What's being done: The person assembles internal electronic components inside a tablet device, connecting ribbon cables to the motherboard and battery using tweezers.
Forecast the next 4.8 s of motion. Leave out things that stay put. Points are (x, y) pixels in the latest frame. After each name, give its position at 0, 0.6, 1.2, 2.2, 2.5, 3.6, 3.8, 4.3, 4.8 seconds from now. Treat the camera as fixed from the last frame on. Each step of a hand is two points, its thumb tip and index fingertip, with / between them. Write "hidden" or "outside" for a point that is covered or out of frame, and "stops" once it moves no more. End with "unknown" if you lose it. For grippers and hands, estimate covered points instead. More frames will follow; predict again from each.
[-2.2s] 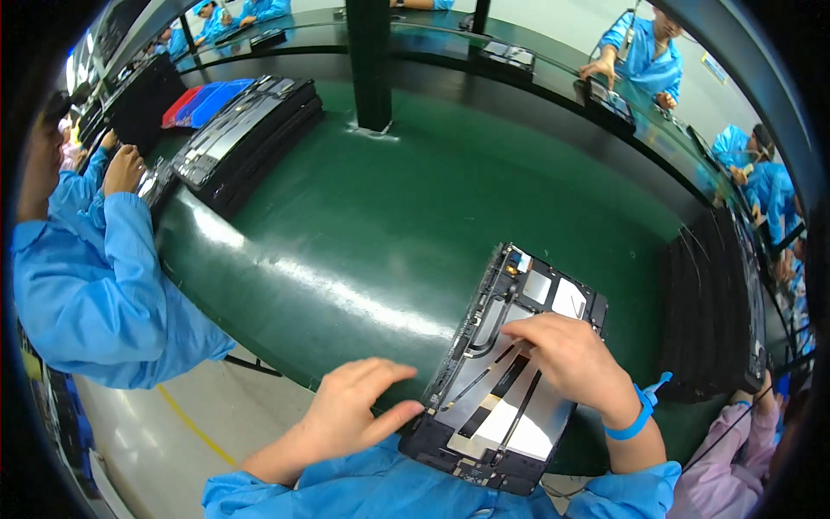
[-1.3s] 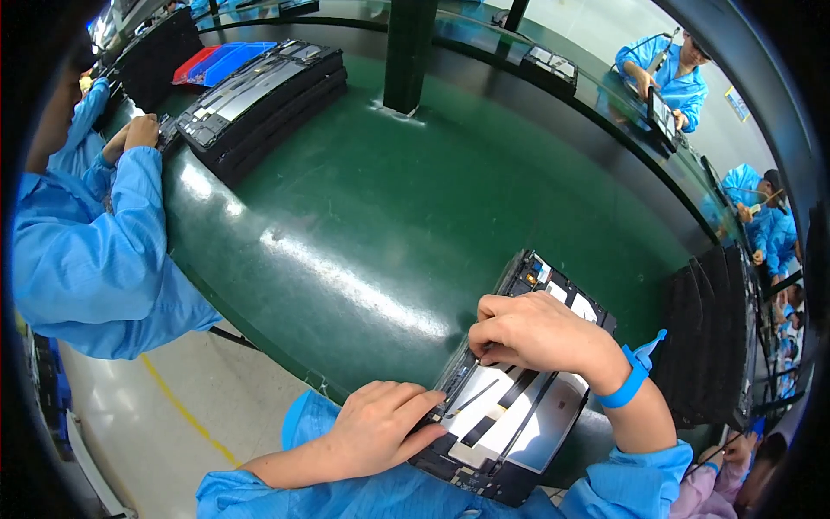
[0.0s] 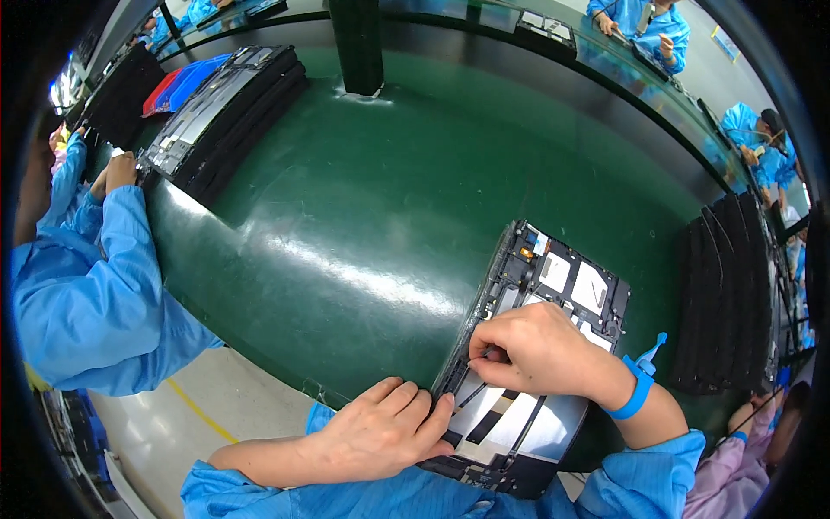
black tweezers: (495, 353) (485, 322) hidden hidden hidden (502, 249) (503, 253) (557, 305) (542, 330)
left hand: (446, 449)/(445, 400) (464, 437)/(461, 374) (466, 434)/(466, 361) (467, 431)/(468, 362) (464, 431)/(467, 362) (491, 291)/(476, 262) (491, 291)/(476, 261) (497, 290)/(485, 260) (503, 290)/(488, 263)
right hand: (486, 365)/(481, 355) (488, 347)/(494, 335) (495, 346)/(498, 338) (512, 316)/(519, 307) (514, 290)/(520, 282) (514, 271)/(516, 268) (514, 273)/(516, 270) (533, 318)/(529, 302) (504, 338)/(516, 330)

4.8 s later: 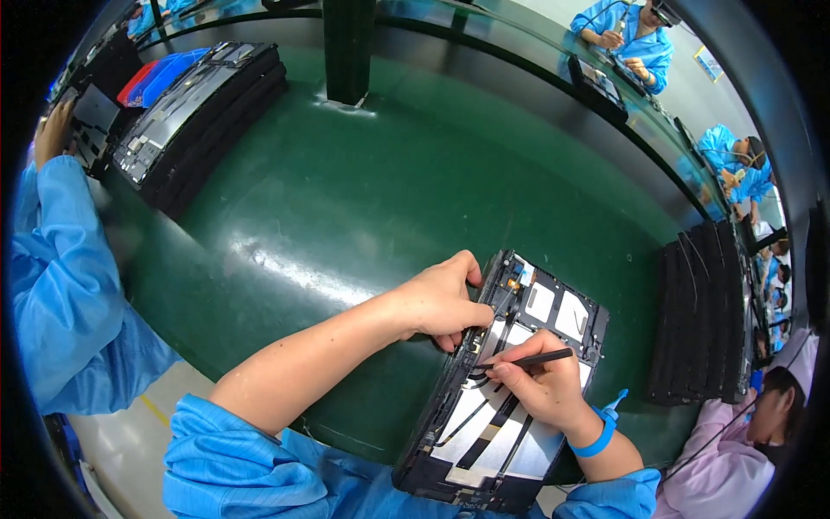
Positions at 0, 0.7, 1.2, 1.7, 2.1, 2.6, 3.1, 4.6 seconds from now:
open tablet chassis: (506, 385) (500, 384) (500, 384) (491, 386) (483, 384) (480, 384) (483, 386) (473, 378)
black tweezers: (529, 359) (539, 328) (532, 284) (521, 282) (516, 279) (512, 281) (513, 283) (540, 259)
left hand: (490, 319)/(473, 289) (488, 315)/(470, 286) (483, 320)/(467, 290) (482, 320)/(465, 289) (480, 317)/(461, 286) (472, 362)/(486, 315) (472, 362)/(489, 319) (441, 354)/(449, 285)
right hand: (493, 368)/(503, 359) (510, 324)/(520, 323) (524, 285)/(515, 271) (500, 303)/(515, 299) (497, 301)/(515, 295) (501, 300)/(513, 297) (503, 303)/(512, 297) (526, 283)/(536, 277)

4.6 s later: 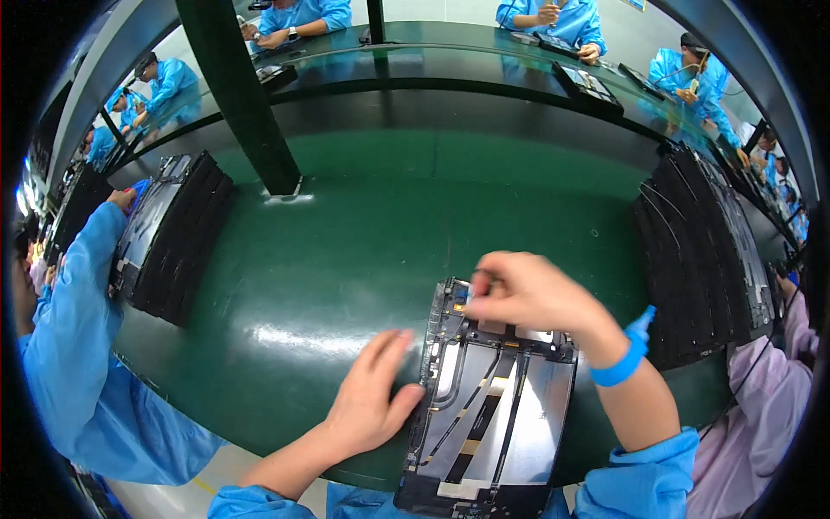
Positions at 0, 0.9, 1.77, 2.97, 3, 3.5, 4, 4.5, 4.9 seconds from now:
open tablet chassis: (493, 396) (446, 243) (387, 116) stops
open tablet chassis: (733, 236) (733, 236) (733, 236) (499, 361) (499, 360) (496, 368) (492, 395) (483, 410) (480, 403)
black tweezers: (482, 278) (541, 324) hidden hidden hidden hidden hidden hidden (493, 308)
left hand: (416, 390)/(400, 330) (438, 345)/(396, 290) (668, 362)/(666, 298) (423, 463)/(401, 396) (420, 463)/(398, 398) (421, 484)/(403, 440) (424, 508)/(409, 480) (429, 518)/(422, 496) (442, 429)/(436, 409)
right hand: (473, 306)/(486, 295) (562, 334)/(558, 318) (765, 303)/(762, 306) (544, 464)/(559, 436) (546, 457)/(557, 432) (555, 280)/(566, 284) (560, 296)/(568, 297) (529, 328)/(518, 310) (478, 326)/(477, 314)

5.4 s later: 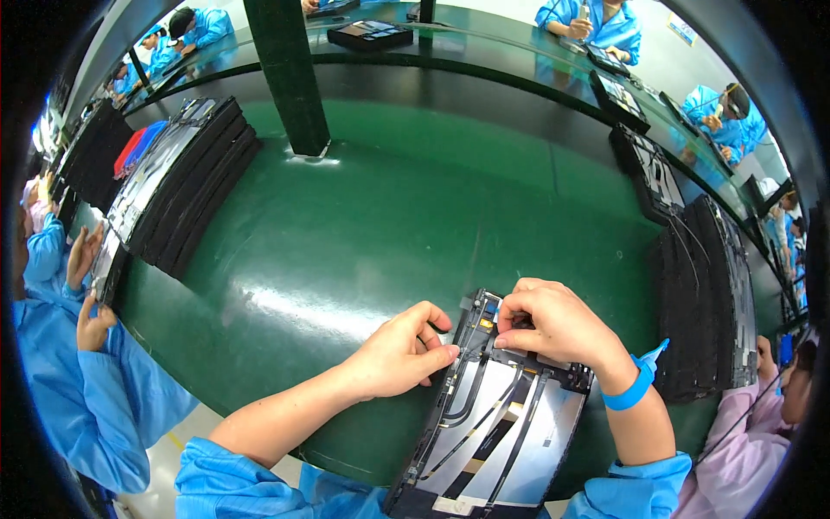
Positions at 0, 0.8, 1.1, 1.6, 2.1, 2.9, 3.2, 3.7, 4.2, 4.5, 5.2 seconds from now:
open tablet chassis: (493, 409) (500, 410) (500, 409) (499, 409) (499, 410) (499, 408) (500, 408) (505, 410) (513, 408) (514, 403) (515, 417)
black tweezers: (521, 320) hidden hidden hidden hidden hidden (520, 344) (517, 365) (509, 373) (504, 373) (513, 364)
left hand: (458, 351)/(445, 330) (463, 362)/(452, 332) (459, 366)/(451, 332) (456, 368)/(449, 333) (456, 366)/(451, 332) (460, 364)/(452, 331) (461, 364)/(450, 331) (462, 363)/(454, 317) (467, 353)/(509, 277) (473, 355)/(528, 290) (505, 341)/(555, 310)
right hand: (501, 342)/(508, 326) (502, 344)/(511, 338) (499, 345)/(512, 340) (499, 347)/(510, 340) (499, 348)/(512, 344) (499, 343)/(517, 342) (503, 354)/(523, 353) (506, 374)/(516, 371) (504, 380)/(515, 374) (500, 376)/(510, 375) (513, 374)/(520, 367)

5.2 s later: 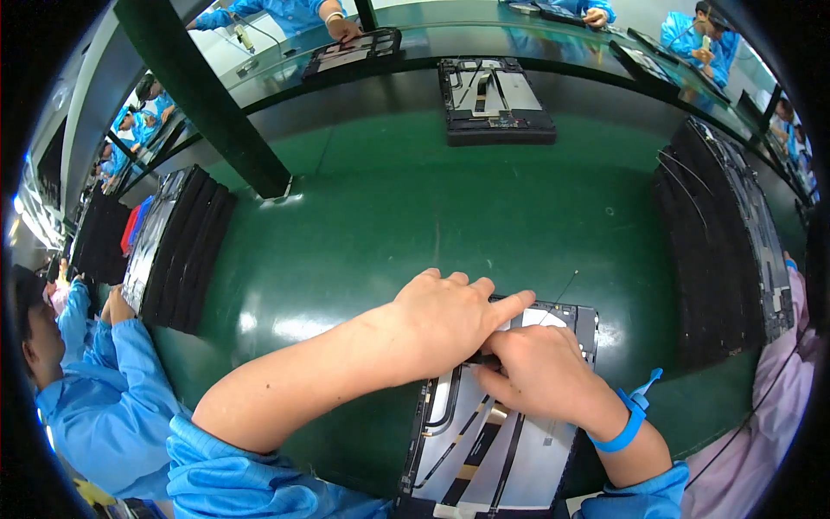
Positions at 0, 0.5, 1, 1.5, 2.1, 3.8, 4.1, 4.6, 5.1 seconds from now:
black tweezers: (488, 361) hidden hidden hidden hidden (596, 366) (599, 363) (595, 357) (585, 352)
left hand: (470, 339)/(524, 295) (441, 351)/(499, 292) (525, 405)/(474, 376) (517, 402)/(488, 379) (525, 398)/(503, 354) (547, 449)/(540, 384) (547, 448)/(542, 384) unknown
right hand: (487, 371)/(497, 362) (558, 361)/(573, 361) (552, 350)/(568, 349) (553, 349)/(564, 349) (554, 357)/(567, 358) (571, 377)/(583, 374) (574, 381)/(584, 378) (575, 377)/(591, 377) (571, 377)/(585, 370)

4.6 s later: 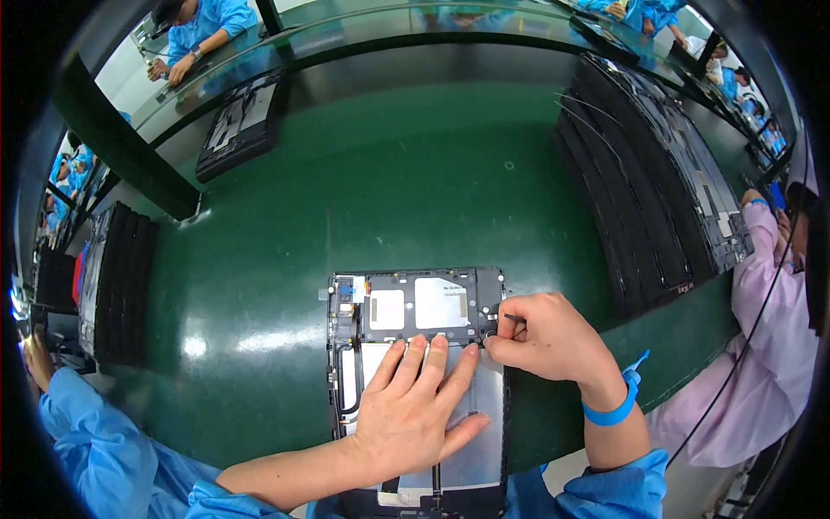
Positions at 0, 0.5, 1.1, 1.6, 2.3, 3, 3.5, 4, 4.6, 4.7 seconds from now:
black tweezers: (515, 319) (505, 316) (505, 289) (514, 294) (538, 294) (473, 281) (559, 312) (549, 335) (527, 365) (518, 368)
right hand: (497, 344)/(516, 341) (494, 344)/(510, 334) (493, 326)/(495, 308) (494, 334)/(505, 312) (496, 312)/(509, 310) (453, 303)/(464, 290) (537, 320)/(530, 319) (509, 350)/(522, 335) (492, 361)/(499, 357) (486, 356)/(496, 356)

